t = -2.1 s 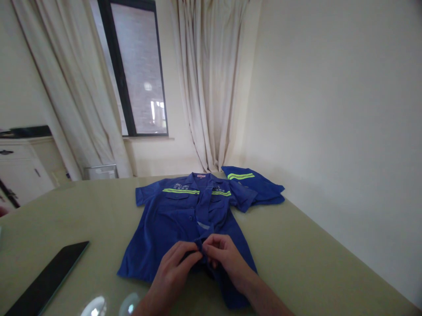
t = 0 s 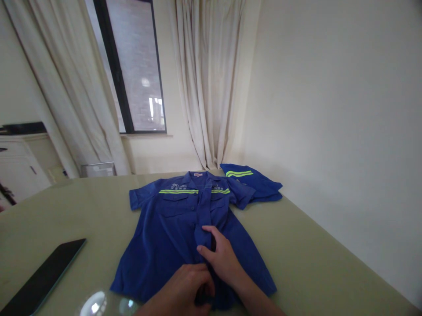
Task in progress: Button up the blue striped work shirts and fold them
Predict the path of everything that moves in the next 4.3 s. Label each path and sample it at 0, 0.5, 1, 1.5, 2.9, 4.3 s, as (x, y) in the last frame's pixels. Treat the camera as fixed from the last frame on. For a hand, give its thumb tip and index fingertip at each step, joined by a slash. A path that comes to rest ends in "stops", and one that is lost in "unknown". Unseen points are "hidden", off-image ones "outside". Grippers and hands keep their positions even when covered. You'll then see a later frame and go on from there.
blue work shirt with reflective stripe: (191, 224) (194, 235) (193, 234) stops
left hand: (202, 306)/(213, 300) (208, 260)/(207, 269) (198, 252)/(199, 251) (192, 259)/(194, 258) (194, 252)/(198, 254) (194, 252)/(192, 250)
right hand: (200, 247)/(201, 228) (207, 240)/(208, 221) (209, 227)/(209, 228) (202, 252)/(204, 251) (204, 252)/(199, 254) (204, 254)/(200, 253)

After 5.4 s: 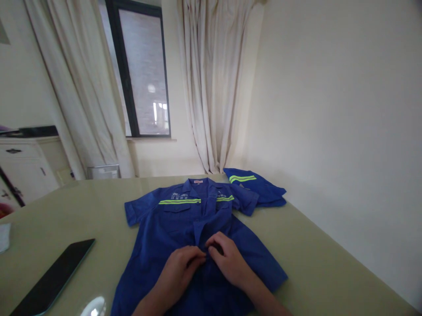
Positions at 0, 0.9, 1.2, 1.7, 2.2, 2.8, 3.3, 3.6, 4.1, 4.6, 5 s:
blue work shirt with reflective stripe: (196, 235) (208, 243) (209, 244) (206, 243) stops
left hand: (203, 256)/(207, 263) (200, 237)/(203, 236) (199, 235)/(203, 237) (208, 265)/(209, 259) (200, 238)/(203, 239) (206, 236)/(211, 237) (202, 245)/(206, 245) (202, 245)/(208, 244) (205, 245)/(202, 242) (205, 249)/(203, 247) (204, 250)/(201, 246)
right hand: (210, 249)/(205, 248) (217, 236)/(213, 236) (227, 220)/(224, 218) (211, 239)/(212, 236) (213, 233)/(211, 232) (213, 232)/(209, 233) (207, 245)/(203, 244) (208, 245)/(206, 246) (206, 252)/(205, 249) (209, 254)/(206, 253) (209, 257)/(205, 254)

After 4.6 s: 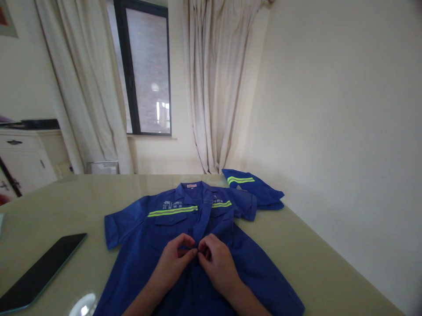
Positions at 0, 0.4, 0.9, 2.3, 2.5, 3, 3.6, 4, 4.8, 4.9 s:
blue work shirt with reflective stripe: (198, 242) (197, 243) (197, 242) (197, 243) (197, 243) (195, 250) (197, 257) (200, 252) (196, 246) (196, 246)
left hand: (197, 249)/(196, 247) (196, 250)/(194, 246) (193, 244)/(190, 239) (197, 248)/(201, 246) (197, 252)/(205, 248) (183, 235)/(187, 231) (188, 255)/(196, 240) (191, 233)/(193, 235) (191, 235)/(196, 231) (191, 236)/(196, 229)
right hand: (202, 255)/(198, 253) (202, 258)/(197, 254) (197, 249)/(195, 251) (199, 242)/(199, 245) (200, 244)/(199, 248) (209, 241)/(203, 239) (204, 235)/(203, 234) (209, 223)/(209, 226) (198, 233)/(195, 231) (197, 234)/(193, 233)

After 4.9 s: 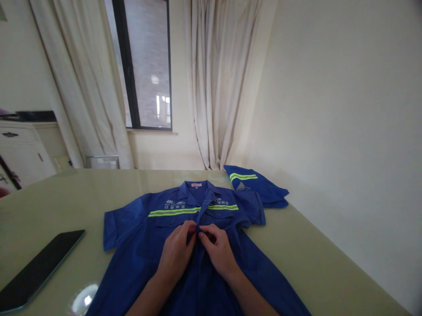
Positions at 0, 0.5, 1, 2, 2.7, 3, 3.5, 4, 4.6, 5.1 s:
left hand: (192, 234)/(198, 227) (193, 236)/(199, 225) (192, 235)/(200, 226) (196, 234)/(193, 230) (197, 237)/(197, 239) (194, 236)/(196, 239) (190, 236)/(198, 237) (193, 234)/(198, 239) (194, 234)/(196, 237) (184, 224)/(188, 219)
right hand: (200, 232)/(195, 231) (202, 234)/(198, 234) (200, 232)/(199, 234) (200, 237)/(200, 236) (200, 242)/(197, 242) (200, 239)/(197, 240) (202, 228)/(200, 234) (200, 238)/(202, 236) (199, 233)/(203, 234) (207, 237)/(203, 222)

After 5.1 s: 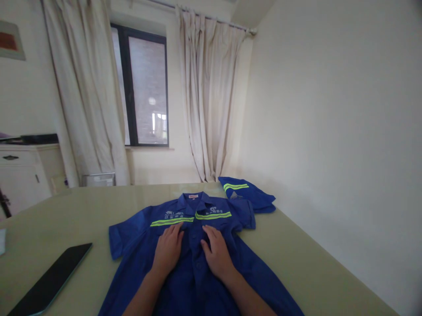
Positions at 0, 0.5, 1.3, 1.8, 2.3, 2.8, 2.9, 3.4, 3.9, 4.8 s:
blue work shirt with reflective stripe: (194, 253) (197, 278) (200, 273) stops
left hand: (183, 232)/(186, 227) (187, 279)/(196, 257) (196, 246)/(196, 249) (196, 246)/(201, 248) (195, 245)/(201, 249) (199, 243)/(198, 249) (198, 243)/(196, 248) (198, 244)/(197, 248) (195, 249)/(197, 242) (197, 248)/(199, 248)
right hand: (204, 241)/(200, 229) (191, 244)/(200, 247) (203, 237)/(202, 240) (205, 247)/(203, 248) (203, 241)/(201, 248) (204, 246)/(202, 248) (205, 243)/(205, 245) (201, 249)/(198, 246) (202, 246)/(199, 247) (201, 243)/(201, 246)

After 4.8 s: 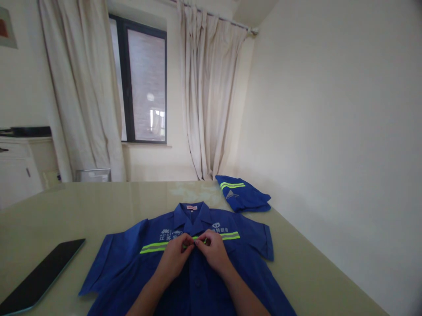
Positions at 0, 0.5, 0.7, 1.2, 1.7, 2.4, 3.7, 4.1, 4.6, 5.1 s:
blue work shirt with reflective stripe: (195, 269) (195, 268) (194, 268) (192, 267) (193, 266) (193, 255) stops
left hand: (192, 245)/(195, 246) (192, 246)/(195, 247) (193, 243)/(194, 249) (184, 237)/(187, 235) (179, 232)/(184, 224) (199, 242)/(196, 227) (165, 247)/(164, 229) (164, 251)/(161, 232) (164, 250)/(161, 232) (166, 248)/(165, 232)
right hand: (197, 241)/(197, 244) (199, 239)/(196, 244) (195, 227)/(197, 237) (192, 230)/(199, 219) (196, 231)/(194, 221) (198, 221)/(195, 214) (244, 218)/(251, 213) (259, 229)/(263, 222) (237, 211)/(236, 199) (222, 226)/(230, 216)

